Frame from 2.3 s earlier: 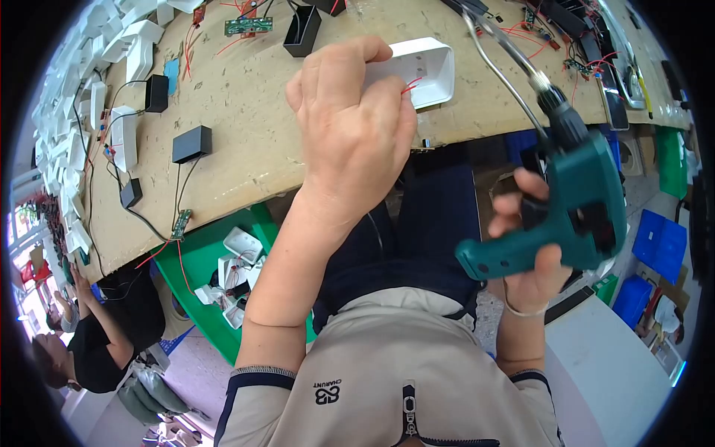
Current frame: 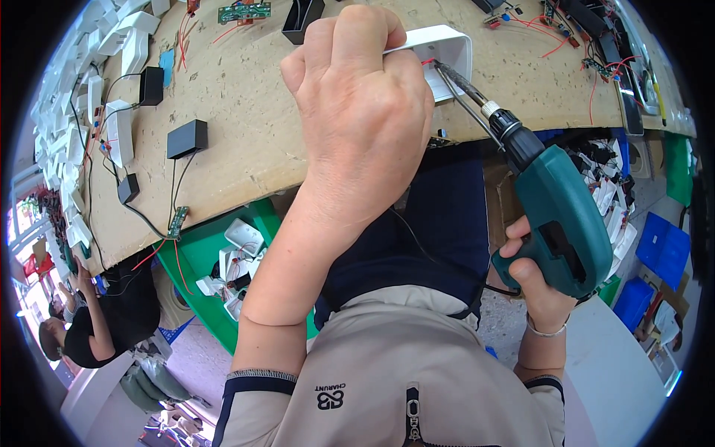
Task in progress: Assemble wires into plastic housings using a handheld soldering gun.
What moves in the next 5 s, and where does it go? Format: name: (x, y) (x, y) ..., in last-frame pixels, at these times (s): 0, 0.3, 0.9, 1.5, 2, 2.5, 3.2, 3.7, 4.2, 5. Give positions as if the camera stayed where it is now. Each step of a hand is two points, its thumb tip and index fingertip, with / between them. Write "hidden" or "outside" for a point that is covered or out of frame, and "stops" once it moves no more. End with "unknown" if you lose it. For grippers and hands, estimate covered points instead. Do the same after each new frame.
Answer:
teal soldering gun: (555, 207) (556, 208) (561, 209) hidden hidden (582, 234) (605, 211) (563, 119) (559, 106) (598, 237)
white plastic housing: (422, 61) (423, 62) (421, 61) (421, 61) (421, 60) (421, 61) (419, 60) (425, 69) (404, 64) (422, 60)
small circuit board with red wires: (437, 137) (438, 138) (436, 139) (436, 139) (437, 140) (437, 140) (436, 139) (454, 117) (444, 123) (430, 130)
left hand: (419, 75)/(417, 70) (415, 74)/(413, 68) (419, 70)/(416, 70) (414, 62)/(411, 65) (414, 74)/(408, 75) (413, 73)/(408, 74) (417, 79)/(412, 68) (430, 99)/(448, 83) (433, 119)/(443, 113) (408, 69)/(408, 70)
right hand: (507, 263)/(526, 221) (504, 265)/(526, 211) (512, 274)/(545, 191) unknown

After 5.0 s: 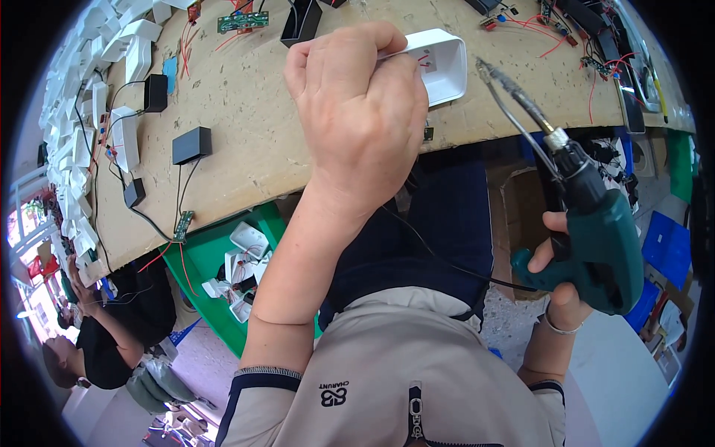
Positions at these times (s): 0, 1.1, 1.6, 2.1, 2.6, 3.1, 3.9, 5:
teal soldering gun: (598, 237) (568, 200) (569, 200) (569, 203) (573, 208) (586, 227) (618, 262) (609, 217)
white plastic housing: (418, 65) hidden (419, 67) (420, 67) (420, 66) (424, 65) (191, 337) hidden
right hand: (562, 302)/(564, 209) (527, 260)/(544, 183) (525, 259)/(542, 189) (523, 267)/(548, 180) (522, 271)/(548, 184) (539, 292)/(555, 206) (575, 317)/(583, 226) (573, 269)/(583, 184)

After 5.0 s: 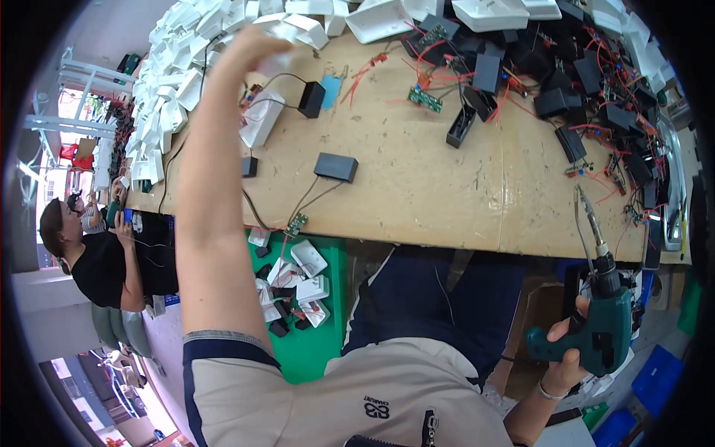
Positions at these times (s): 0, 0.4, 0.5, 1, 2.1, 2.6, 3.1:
teal soldering gun: (604, 324) (611, 325) (610, 326) (603, 333) (605, 314) (584, 255) (576, 241)
white plastic housing: (281, 61) (460, 223) (489, 222) (494, 207) stops
black box with wired circuit board: (335, 168) (335, 168) (335, 168) (335, 168) (344, 165) (408, 187) (411, 193)
left hand: (288, 46)/(267, 48) (434, 239)/(460, 158) (468, 241)/(498, 183) (491, 200)/(504, 169) (409, 220)/(419, 202) (490, 250)/(501, 243) (495, 253)/(502, 246)
right hand: (570, 354)/(594, 300) (578, 354)/(602, 299) (578, 357)/(603, 300) (568, 367)/(597, 305) (576, 355)/(587, 286) (575, 292)/(573, 225) (568, 273)/(566, 211)

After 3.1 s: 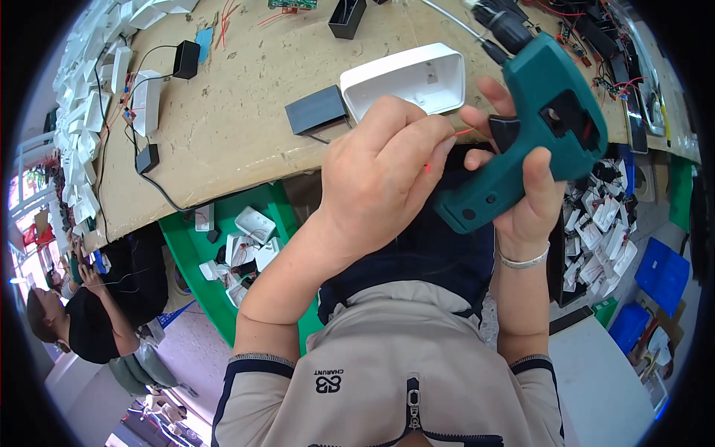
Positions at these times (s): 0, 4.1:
teal soldering gun: (550, 110) (554, 228)
black box with wired circuit board: (316, 110) (288, 101)
left hand: (440, 147)/(444, 134) (434, 71)/(430, 69)
right hand: (551, 152)/(523, 77) (502, 283)/(533, 211)

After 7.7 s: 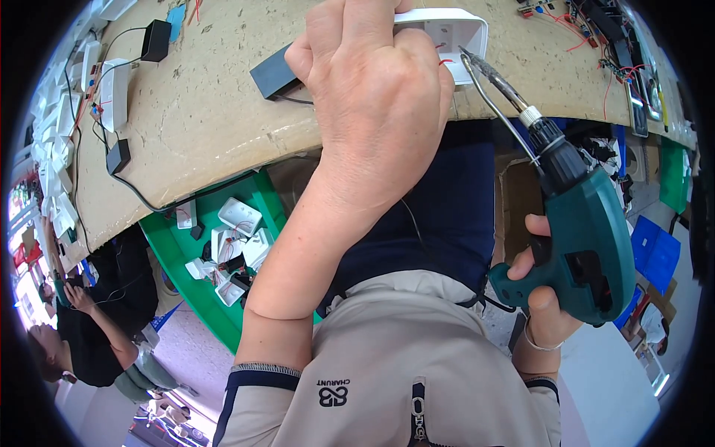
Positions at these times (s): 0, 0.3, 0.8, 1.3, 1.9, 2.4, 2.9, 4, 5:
teal soldering gun: (585, 232) (601, 260) (608, 255) (606, 257) (578, 247) (573, 231) (574, 213) (575, 203) (573, 207)
white plastic housing: (429, 42) (430, 43) (425, 49) (425, 49) (432, 42) (440, 39) stops
black box with wired circuit board: (275, 74) (278, 74) (287, 65) (284, 66) (278, 73) (285, 71) (283, 71) (286, 72) (289, 73)
left hand: (445, 47)/(436, 43) (457, 35)/(452, 28) (444, 99)/(456, 83) (441, 91)/(455, 83) (455, 53)/(451, 51) (465, 25)/(461, 24) (456, 18)/(450, 19) (471, 21)/(458, 24) (470, 20)/(460, 24)
right hand: (539, 297)/(560, 209) (545, 318)/(569, 226) (559, 316)/(578, 220) (555, 315)/(574, 224) (526, 307)/(542, 222) (517, 292)/(545, 207) (520, 273)/(547, 190) (520, 260)/(544, 191) (520, 265)/(554, 186)

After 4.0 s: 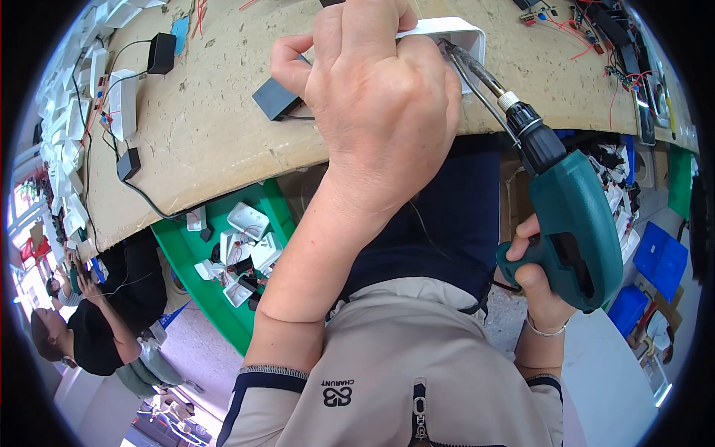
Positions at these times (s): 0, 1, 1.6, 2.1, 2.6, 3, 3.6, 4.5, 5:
teal soldering gun: (572, 218) (571, 222) (570, 219) (570, 215) (579, 234) (598, 262) (611, 259) (621, 224) (626, 218)
white plastic housing: (432, 50) (433, 51) (430, 51) (430, 48) (433, 50) (427, 51) (246, 224) hidden hidden
left hand: (459, 34)/(446, 38) (459, 33)/(448, 37) (454, 34)/(447, 35) (457, 32)/(447, 31) (456, 36)/(446, 35) (431, 62)/(427, 52) (230, 237)/(222, 193) (145, 2)/outside (155, 5)/outside
right hand: (512, 276)/(542, 204) (513, 281)/(553, 200) (508, 279)/(546, 195) (506, 272)/(529, 216) (519, 297)/(550, 209) (540, 314)/(562, 225) (566, 306)/(596, 224) (588, 266)/(602, 191) (594, 258)/(606, 184)

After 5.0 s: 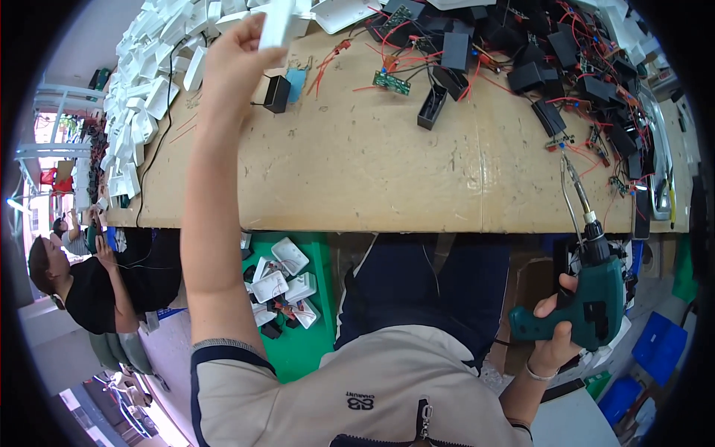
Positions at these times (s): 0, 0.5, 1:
teal soldering gun: (597, 297) (600, 320) (600, 320)
white plastic housing: (277, 22) (470, 162) (470, 168)
left hand: (282, 48)/(268, 19) (447, 201)/(464, 180) (373, 55)/(374, 43)
right hand: (566, 325)/(587, 273) (567, 348)/(590, 296) (568, 345)/(593, 294)

